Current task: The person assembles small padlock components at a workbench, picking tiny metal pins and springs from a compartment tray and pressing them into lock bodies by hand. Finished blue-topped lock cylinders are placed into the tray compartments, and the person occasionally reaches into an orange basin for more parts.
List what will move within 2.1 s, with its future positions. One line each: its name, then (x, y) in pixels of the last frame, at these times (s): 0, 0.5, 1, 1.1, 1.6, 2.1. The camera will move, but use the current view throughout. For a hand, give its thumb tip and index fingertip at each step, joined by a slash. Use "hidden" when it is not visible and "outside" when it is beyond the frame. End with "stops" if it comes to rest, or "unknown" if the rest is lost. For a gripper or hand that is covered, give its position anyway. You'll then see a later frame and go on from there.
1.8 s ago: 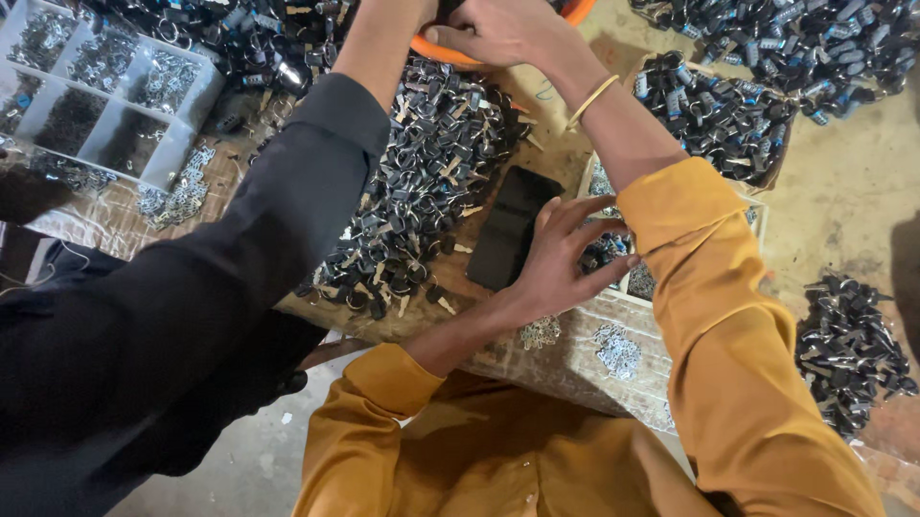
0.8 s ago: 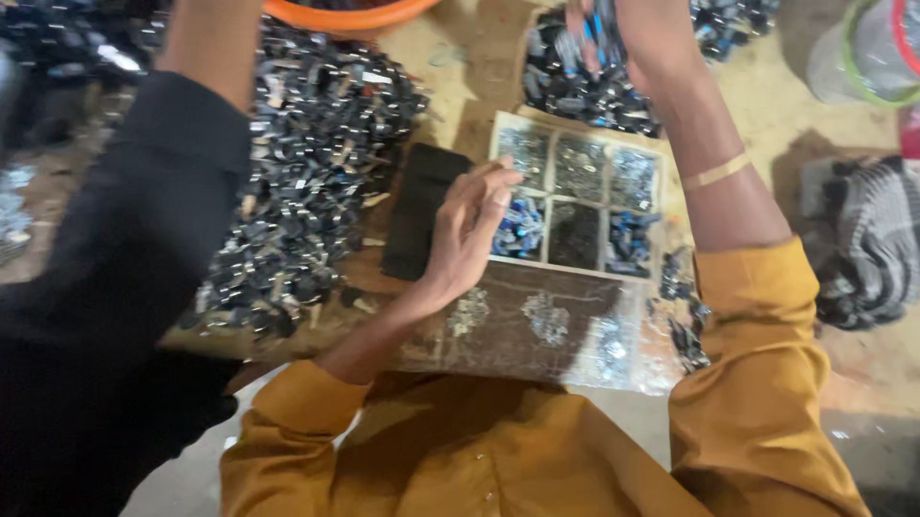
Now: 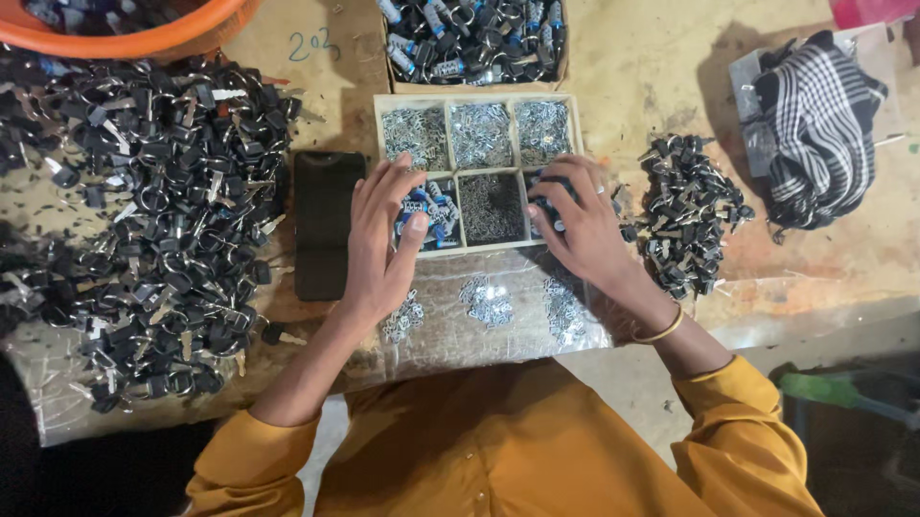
blue-topped lock cylinder: hidden (510, 189) (511, 194) (511, 190) (549, 175) hidden
right hand: (529, 212)/(537, 191) (529, 216)/(519, 182) (513, 215)/(515, 180) (508, 210)/(510, 176) (547, 204)/(556, 169) (565, 185)/(574, 150)

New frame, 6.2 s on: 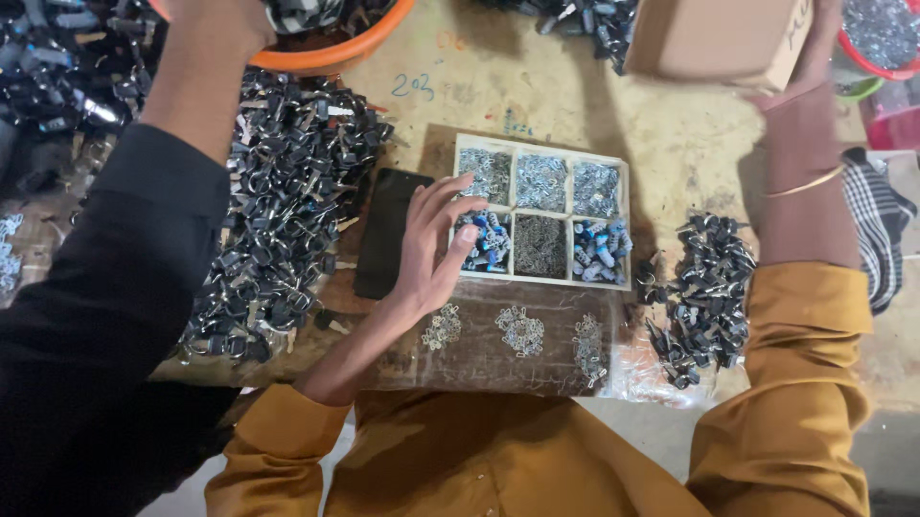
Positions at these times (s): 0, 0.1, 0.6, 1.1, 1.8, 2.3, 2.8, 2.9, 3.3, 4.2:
shallow cardboard box: (716, 39) (717, 51) (611, 48) (587, 90) hidden hidden (568, 30) (568, 29) (555, 118) (555, 118)
left hand: (472, 227)/(481, 204) (470, 227)/(480, 205) (465, 230)/(475, 208) (463, 227)/(474, 207) (467, 228)/(477, 208) (464, 222)/(472, 203) (461, 224)/(472, 203) (462, 224)/(472, 203) (465, 229)/(475, 209) (451, 241)/(472, 222)
right hand: outside outside (716, 26)/(645, 17) (605, 61)/(623, 46) (635, 61)/(611, 32) unknown

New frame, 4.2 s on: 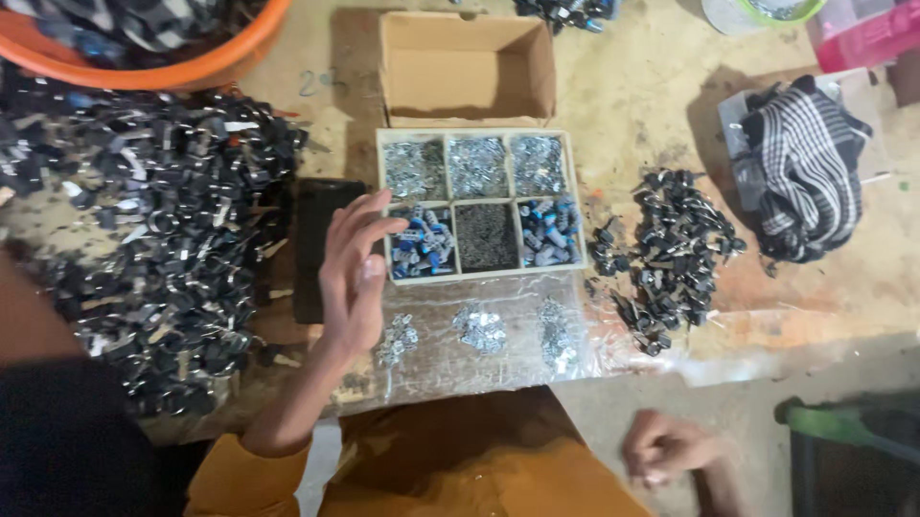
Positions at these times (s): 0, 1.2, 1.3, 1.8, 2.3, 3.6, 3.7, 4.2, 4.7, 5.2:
blue-topped lock cylinder: hidden hidden hidden hidden hidden (488, 240) (464, 240) (478, 243) stops
black-headed keys on a ring: hidden hidden hidden hidden (626, 318) (548, 294) (538, 295) (530, 293) stops
small pile of black-headed keys: (668, 256) (675, 252) (669, 252) (646, 248) (646, 234) stops
left hand: (376, 253)/(402, 225) (397, 273)/(403, 236) (398, 276)/(404, 238) (404, 274)/(409, 240) (423, 270)/(423, 244) (488, 256)/(483, 238) (464, 254)/(459, 233) (474, 255)/(469, 233) stops
right hand: (625, 465)/(628, 467) (632, 290)/(701, 251) (624, 283)/(682, 239) (657, 277)/(682, 233) (612, 322)/(622, 300) (531, 298)/(545, 282) (528, 298)/(539, 285) (504, 249)/(507, 237) (506, 234)/(507, 225) (505, 235)/(497, 234)

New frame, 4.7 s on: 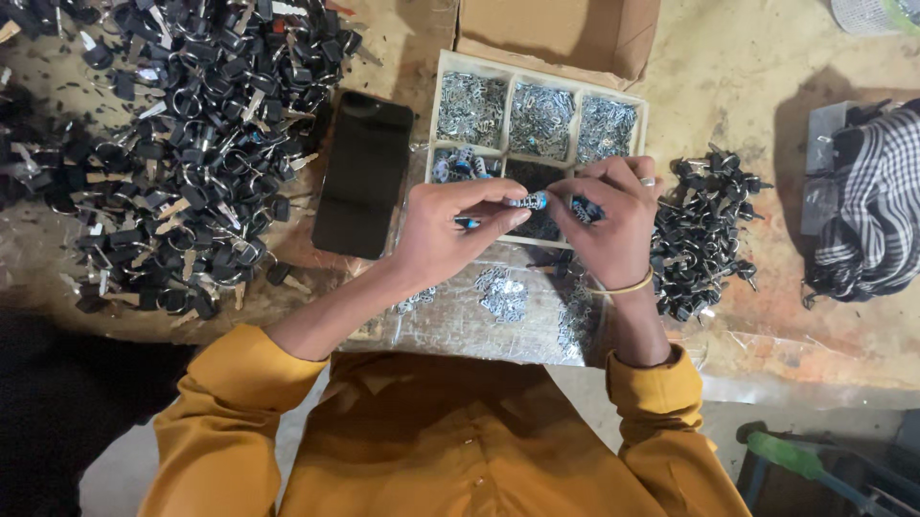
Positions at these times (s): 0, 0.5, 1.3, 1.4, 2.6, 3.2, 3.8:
right hand: (552, 200)/(557, 191) (554, 201)/(545, 198) (535, 204)/(533, 198) (534, 204)/(532, 198) (551, 196)/(555, 188) (536, 209)/(532, 194) (549, 208)/(551, 194)

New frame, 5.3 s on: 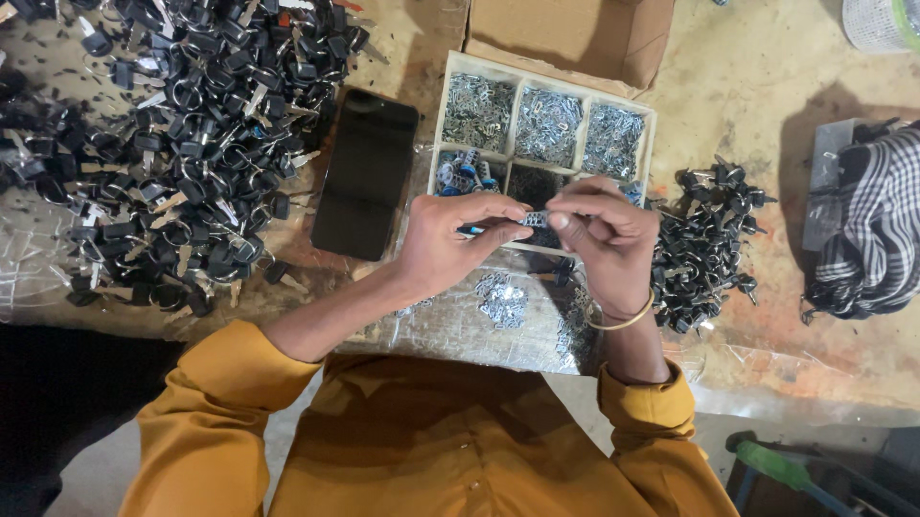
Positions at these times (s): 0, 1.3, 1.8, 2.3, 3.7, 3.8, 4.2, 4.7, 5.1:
left hand: (517, 229)/(521, 211) (522, 227)/(523, 210) (520, 227)/(519, 211) (517, 233)/(519, 219) (518, 228)/(515, 213) (519, 228)/(515, 213) (519, 228)/(513, 214) (519, 225)/(516, 211) (500, 232)/(495, 213)
right hand: (553, 219)/(554, 202) (542, 221)/(539, 208) (539, 221)/(531, 203) (537, 230)/(538, 205) (552, 209)/(556, 201) (552, 208)/(556, 199) (544, 214)/(545, 202) (580, 253)/(584, 240) (545, 300)/(544, 285)

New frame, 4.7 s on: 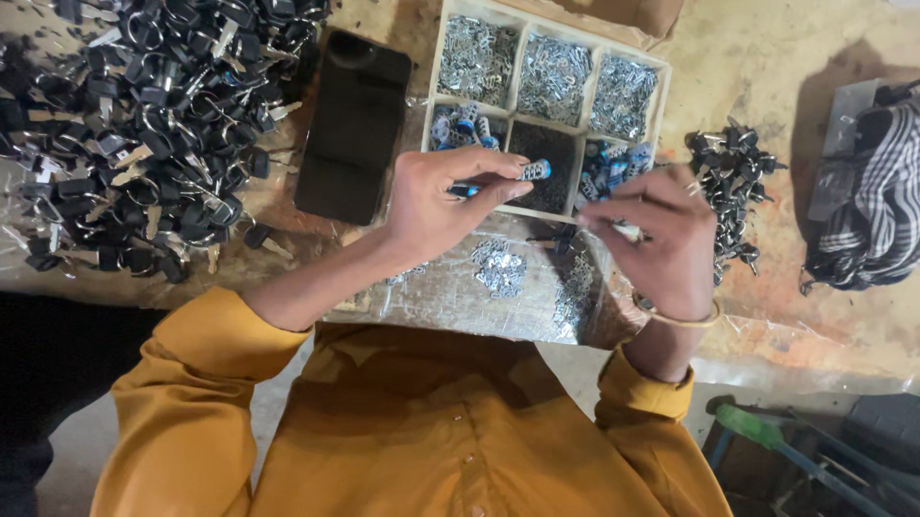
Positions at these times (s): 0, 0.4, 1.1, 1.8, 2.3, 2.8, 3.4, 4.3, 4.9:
blue-topped lock cylinder: (535, 171) (517, 178) (423, 312) (459, 321) (455, 320) (456, 321) (455, 324) (459, 321) (420, 314)
left hand: (520, 186)/(517, 170) (500, 192)/(495, 170) (415, 326)/(407, 305) (452, 335)/(448, 318) (449, 337)/(441, 320) (449, 336)/(442, 320) (450, 338)/(443, 322) (452, 335)/(447, 318) (416, 328)/(407, 312)
right hand: (582, 217)/(587, 203) (543, 266)/(542, 251) (465, 336)/(474, 306) (494, 321)/(498, 314) (502, 295)/(514, 279) (499, 283)/(510, 271) (524, 325)/(527, 316) (484, 334)/(492, 326) (446, 315)/(437, 293)

